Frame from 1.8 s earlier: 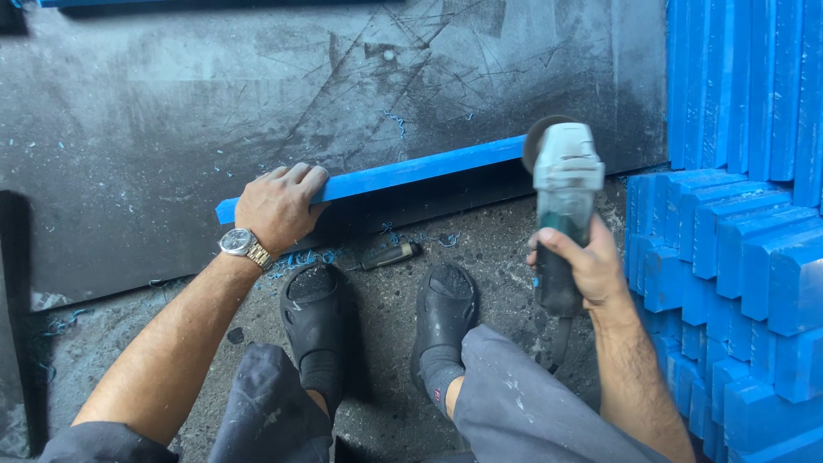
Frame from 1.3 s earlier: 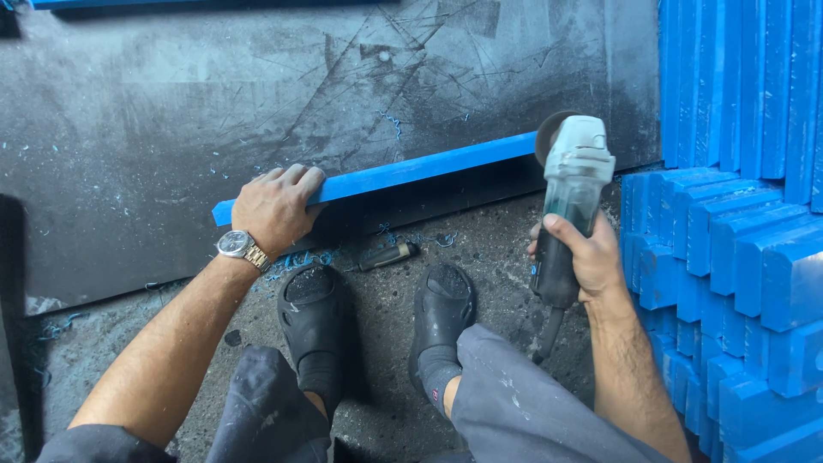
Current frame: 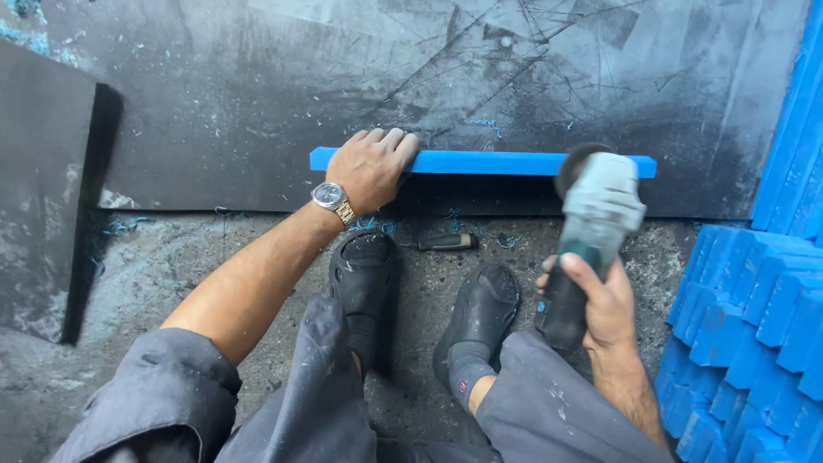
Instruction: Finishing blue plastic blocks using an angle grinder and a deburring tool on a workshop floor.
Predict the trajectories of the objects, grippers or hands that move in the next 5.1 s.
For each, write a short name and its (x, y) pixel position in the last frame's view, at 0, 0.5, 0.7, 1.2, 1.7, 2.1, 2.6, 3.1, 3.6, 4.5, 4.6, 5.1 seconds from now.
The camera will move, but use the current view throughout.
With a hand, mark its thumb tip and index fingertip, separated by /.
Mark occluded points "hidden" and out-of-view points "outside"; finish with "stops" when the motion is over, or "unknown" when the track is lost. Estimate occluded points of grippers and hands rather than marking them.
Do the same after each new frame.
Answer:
angle grinder: (592, 239) (522, 231) (626, 238) (654, 280) (608, 258) (509, 248) (563, 245) (521, 241) (523, 259) (597, 260) (642, 262) (552, 272)
long blue plastic block: (484, 162) (478, 160) (478, 160) (475, 170) (574, 179) (593, 168) (592, 171) (591, 165) (585, 167) (581, 169) (582, 171) (545, 173)
left hand: (401, 163)/(412, 143) (398, 161)/(405, 145) (410, 169)/(410, 149) (363, 175)/(351, 157) (428, 199)/(442, 170) (428, 194)/(437, 162) (425, 190)/(436, 159) (423, 189)/(432, 156) (423, 192)/(431, 157) (420, 189)/(428, 161) (421, 195)/(432, 164) (414, 192)/(428, 166)
right hand: (565, 265)/(567, 249) (508, 265)/(514, 237) (607, 259)/(604, 244) (641, 299)/(631, 276) (584, 278)/(590, 252) (489, 275)/(503, 240) (537, 265)/(550, 240) (493, 267)/(506, 227) (506, 294)/(512, 260) (593, 272)/(580, 253) (638, 268)/(623, 251) (554, 292)/(541, 266)

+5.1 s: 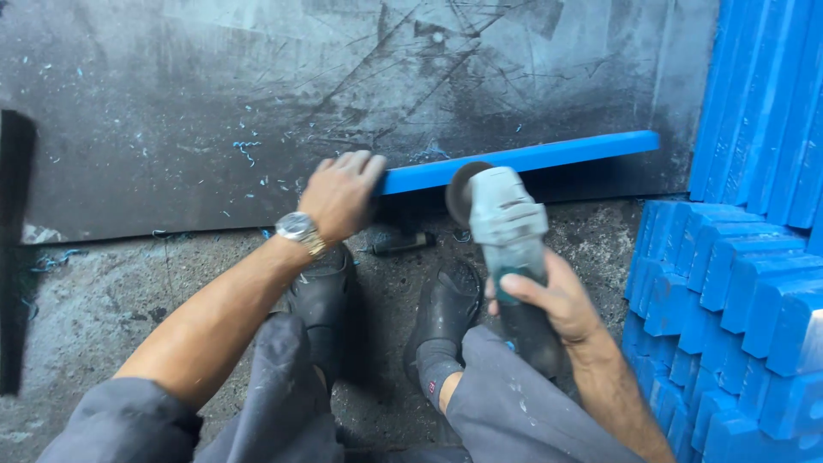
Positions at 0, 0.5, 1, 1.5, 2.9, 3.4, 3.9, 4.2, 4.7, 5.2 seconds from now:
angle grinder: (509, 260) (451, 257) (624, 235) (527, 260) (757, 412) outside outside outside outside outside
long blue plastic block: (495, 162) (440, 164) (442, 165) (439, 166) outside outside outside (818, 327) (806, 321) (790, 307)
left hand: (368, 193)/(380, 165) (312, 198)/(323, 173) (314, 194)/(326, 169) (307, 193)/(321, 169) outside (796, 366)/outside (780, 370)/outside (775, 361)/outside (769, 354)/outside (749, 335)/outside
right hand: (511, 279)/(500, 255) (441, 287)/(440, 252) (622, 246)/(602, 232) (521, 287)/(508, 259) (714, 443)/(729, 371) outside outside outside outside outside

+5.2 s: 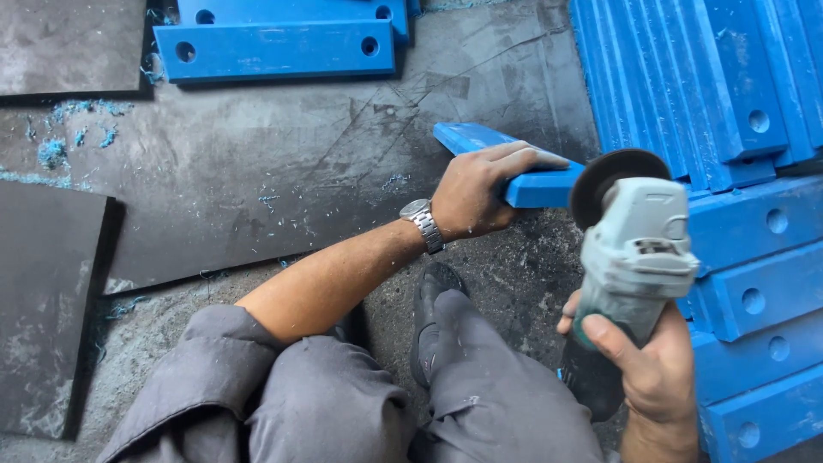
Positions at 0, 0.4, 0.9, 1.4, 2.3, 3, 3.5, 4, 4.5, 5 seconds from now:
angle grinder: (625, 283) (624, 283) (627, 283) (642, 324) (700, 338) (639, 334) (670, 319) (592, 299) (678, 316) (623, 299)
long blue plastic block: (517, 165) (514, 167) (508, 166) (522, 173) (525, 176) (521, 178) (527, 182) (518, 177) (524, 181) (512, 124)
left hand: (526, 197)/(559, 161) (535, 204)/(560, 162) (533, 209)/(558, 163) (519, 212)/(557, 175) (522, 213)/(558, 177) (526, 223)/(562, 183) (520, 219)/(561, 181) (527, 226)/(557, 183) (525, 213)/(559, 173) (456, 151)/(463, 116)
right hand: (592, 323)/(588, 286) (585, 327)/(581, 289) (593, 331)/(591, 290) (622, 373)/(609, 317) (707, 353)/(664, 325) (636, 370)/(606, 333) (647, 356)/(635, 305) (571, 352)/(568, 303) (678, 348)/(645, 311) (628, 322)/(596, 298)

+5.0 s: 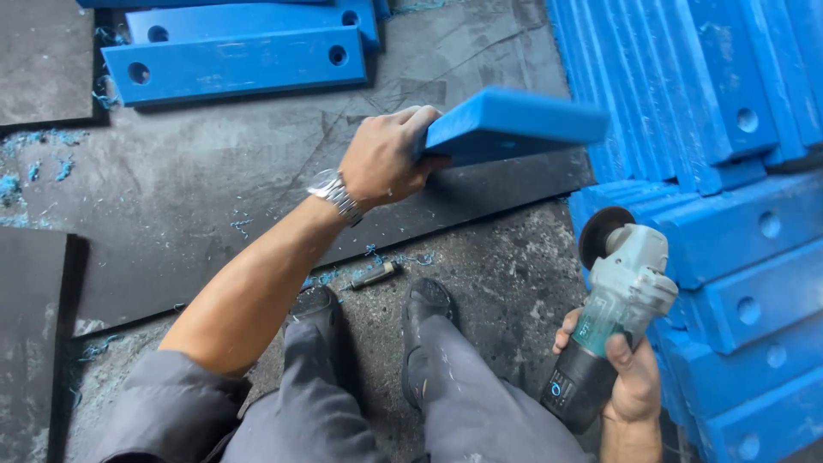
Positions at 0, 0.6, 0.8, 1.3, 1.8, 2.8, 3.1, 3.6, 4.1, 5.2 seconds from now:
angle grinder: (612, 314) (535, 259) (516, 238) (502, 214) (501, 205) (436, 212) (453, 206) (407, 224) (521, 227) (405, 240)
long blue plastic block: (495, 131) (347, 194) (341, 193) (342, 204) (342, 199) (342, 203) (340, 204) (341, 205) (341, 210) (385, 196)
left hand: (436, 162)/(441, 124) (388, 205)/(391, 182) (381, 190)/(384, 177) (313, 224)/(306, 207) (313, 220)/(305, 203) (304, 220)/(308, 203) (303, 221)/(307, 204) (304, 223)/(308, 204) (284, 238)/(274, 221) (290, 239)/(295, 220)
right hand: (617, 341)/(585, 308) (525, 266)/(519, 261) (505, 243)/(503, 242) (486, 213)/(493, 212) (484, 206)/(492, 206) (416, 223)/(434, 211) (432, 215)/(446, 210) (391, 233)/(409, 217) (508, 220)/(513, 224) (388, 251)/(406, 232)

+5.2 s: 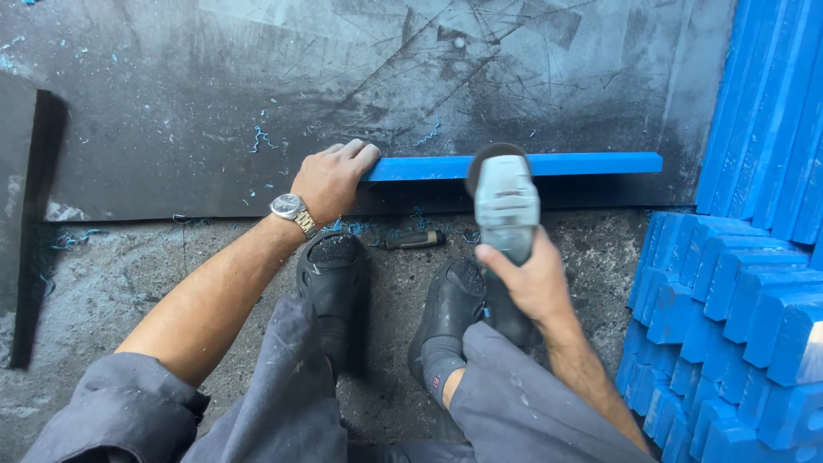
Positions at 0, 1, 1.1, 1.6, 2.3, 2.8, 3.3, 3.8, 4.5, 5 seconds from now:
angle grinder: (507, 237) (547, 228) (579, 228) (504, 222) (460, 220) (418, 217) (421, 214) (464, 223) (584, 240) (521, 239)
long blue plastic block: (495, 166) (499, 159) (497, 159) (497, 160) (504, 156) (504, 156) (499, 155) (498, 154) (507, 159) (510, 156)
left hand: (359, 180)/(372, 158) (363, 177)/(380, 153) (366, 172)/(379, 152) (365, 170)/(376, 151) (365, 175)/(369, 148) (366, 174)/(367, 146) (367, 170)/(367, 146) (367, 169)/(370, 146) (366, 177)/(370, 145) (385, 169)/(395, 147)
right hand: (485, 247)/(508, 223) (525, 230)/(532, 216) (562, 221)/(565, 215) (482, 234)/(492, 219) (438, 243)/(457, 210) (397, 246)/(426, 211) (400, 243)/(428, 207) (444, 249)/(455, 212) (564, 236)/(560, 229) (507, 246)/(509, 228)

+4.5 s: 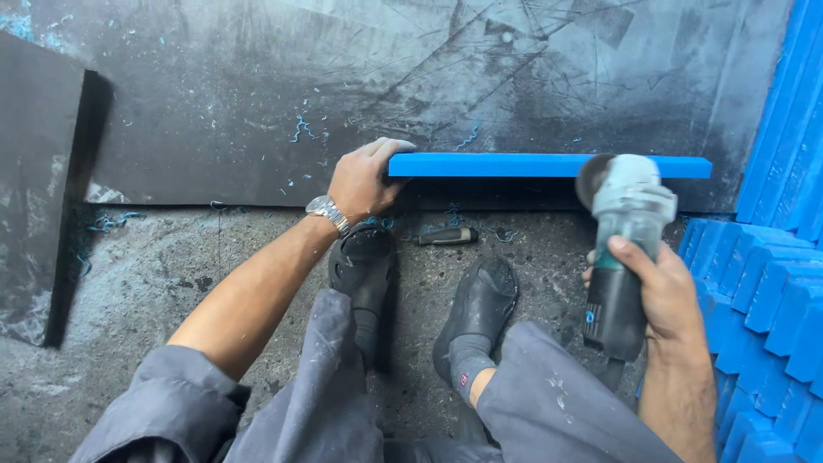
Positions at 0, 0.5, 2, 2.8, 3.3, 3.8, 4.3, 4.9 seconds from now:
angle grinder: (625, 251) (561, 248) (794, 366) outside outside outside outside (817, 405)
long blue plastic block: (548, 166) (548, 162) outside outside outside outside outside outside
left hand: (402, 179)/(409, 148) (421, 172)/(433, 150) outside (757, 271)/outside (772, 273)/outside (756, 273)/outside (748, 267)/outside (757, 269)/outside
right hand: (605, 246)/(599, 239) (548, 255)/(547, 236) (766, 378)/(777, 337) (739, 438)/(782, 415) (762, 427)/(819, 406) (750, 425)/(806, 403) (744, 420)/(780, 383) (725, 418)/(791, 384)

